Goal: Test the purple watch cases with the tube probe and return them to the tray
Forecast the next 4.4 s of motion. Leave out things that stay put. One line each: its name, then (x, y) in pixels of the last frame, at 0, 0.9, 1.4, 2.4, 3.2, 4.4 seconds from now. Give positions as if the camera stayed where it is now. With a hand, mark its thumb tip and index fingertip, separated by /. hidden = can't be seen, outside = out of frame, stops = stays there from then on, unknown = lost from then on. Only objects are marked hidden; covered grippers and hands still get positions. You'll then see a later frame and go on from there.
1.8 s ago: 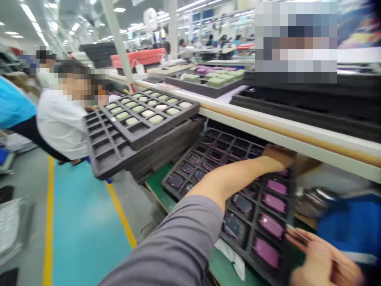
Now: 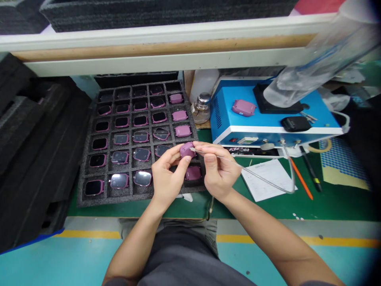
purple watch case: (187, 150) (187, 150) (186, 151) (186, 150) (186, 150) (174, 81)
left hand: (191, 156)/(187, 145) (192, 156)/(188, 144) (191, 155)/(187, 144) (188, 155)/(185, 143) (188, 156)/(185, 144) (173, 85)/(176, 83)

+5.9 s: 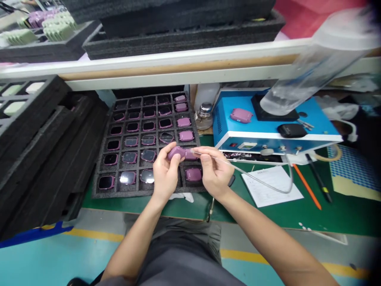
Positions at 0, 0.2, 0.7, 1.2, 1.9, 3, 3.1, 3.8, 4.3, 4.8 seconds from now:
tube probe: (205, 155) (204, 152) (206, 149) (199, 154) (198, 154) (200, 153) (198, 154) (196, 153) (201, 152) (201, 154)
left hand: (183, 152)/(177, 144) (181, 153)/(179, 146) (186, 157)/(178, 152) (185, 157)/(183, 150) (186, 157)/(182, 151) (184, 155)/(180, 149) stops
right hand: (202, 156)/(197, 153) (203, 157)/(198, 153) (207, 155)/(201, 151) (200, 156)/(193, 154) (200, 155)/(193, 155) (198, 153)/(190, 153) (197, 153)/(190, 154) (196, 154)/(189, 154) (199, 150)/(192, 151) (201, 153)/(193, 154)

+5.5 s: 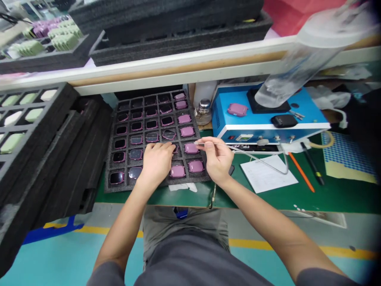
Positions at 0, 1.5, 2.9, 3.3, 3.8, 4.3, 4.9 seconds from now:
tube probe: (206, 145) (198, 146) (201, 146) (199, 147) (200, 146) (200, 147) (203, 147)
purple watch case: (174, 149) (184, 148) (185, 146) (184, 147) (184, 147) (185, 147) (174, 152)
left hand: (171, 152)/(176, 149) (189, 152)/(186, 147) (188, 150)/(185, 144) (188, 151)/(185, 144) (188, 152)/(185, 144) (189, 152)/(185, 144) (170, 149)/(177, 143)
right hand: (207, 142)/(201, 140) (200, 147)/(193, 148) (198, 145)/(192, 145) (198, 146)/(192, 146) (198, 146)/(192, 146) (198, 146)/(191, 145) (204, 146)/(197, 146)

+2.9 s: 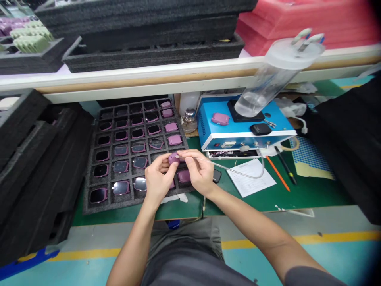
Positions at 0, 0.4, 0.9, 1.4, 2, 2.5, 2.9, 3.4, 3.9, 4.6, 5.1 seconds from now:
purple watch case: (174, 158) (173, 159) (173, 159) (174, 160) (163, 164) (162, 162) hidden hidden hidden hidden hidden
purple watch case: (156, 144) (156, 144) (156, 144) (156, 144) (156, 144) (162, 143) (174, 159) stops
left hand: (177, 162)/(174, 155) (178, 163)/(174, 155) (178, 163)/(174, 155) (178, 164)/(174, 155) (159, 160)/(166, 154) (163, 149)/(166, 144) (176, 162)/(174, 154) stops
right hand: (187, 157)/(181, 157) (187, 158)/(181, 158) (187, 158)/(181, 158) (187, 158)/(180, 157) (193, 158)/(186, 157) (197, 157)/(190, 155) (190, 162)/(183, 160) (189, 162)/(184, 160) (189, 162)/(184, 160) (187, 161)/(180, 161) (186, 160)/(180, 160)

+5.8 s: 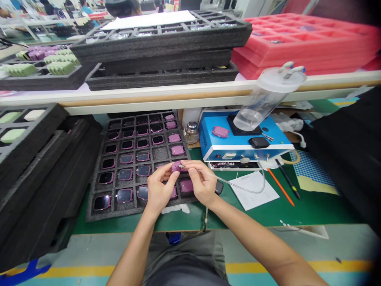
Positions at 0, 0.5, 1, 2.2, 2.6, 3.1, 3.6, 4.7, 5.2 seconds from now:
purple watch case: (176, 167) (176, 167) (177, 167) (161, 154) stops
purple watch case: (158, 139) (158, 139) (158, 139) (177, 161) stops
left hand: (178, 172)/(177, 164) (178, 172)/(177, 164) (178, 172)/(177, 164) (176, 164)/(175, 157) (180, 169)/(177, 163) stops
right hand: (191, 169)/(184, 169) (191, 169)/(184, 169) (191, 169)/(184, 168) (198, 168)/(192, 166) (193, 169)/(187, 167) (192, 168)/(187, 167) (192, 168)/(187, 167) stops

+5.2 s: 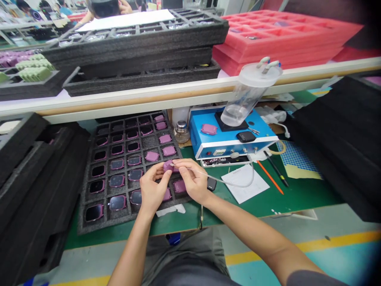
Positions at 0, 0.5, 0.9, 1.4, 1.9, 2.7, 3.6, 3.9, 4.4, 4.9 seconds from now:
purple watch case: (168, 166) (168, 170) (166, 168) (166, 168) (166, 166) (149, 144) stops
purple watch case: (146, 130) (146, 130) (146, 130) (146, 130) (146, 130) hidden (170, 168) (169, 167) (169, 167) (171, 163)
left hand: (172, 170)/(169, 164) (170, 171)/(168, 165) (168, 172)/(167, 166) (168, 171)/(167, 165) (169, 171)/(167, 164) (153, 127)/(150, 125) (176, 169)/(171, 163) (175, 170)/(172, 164) (174, 170)/(172, 163) (175, 168)/(171, 161)

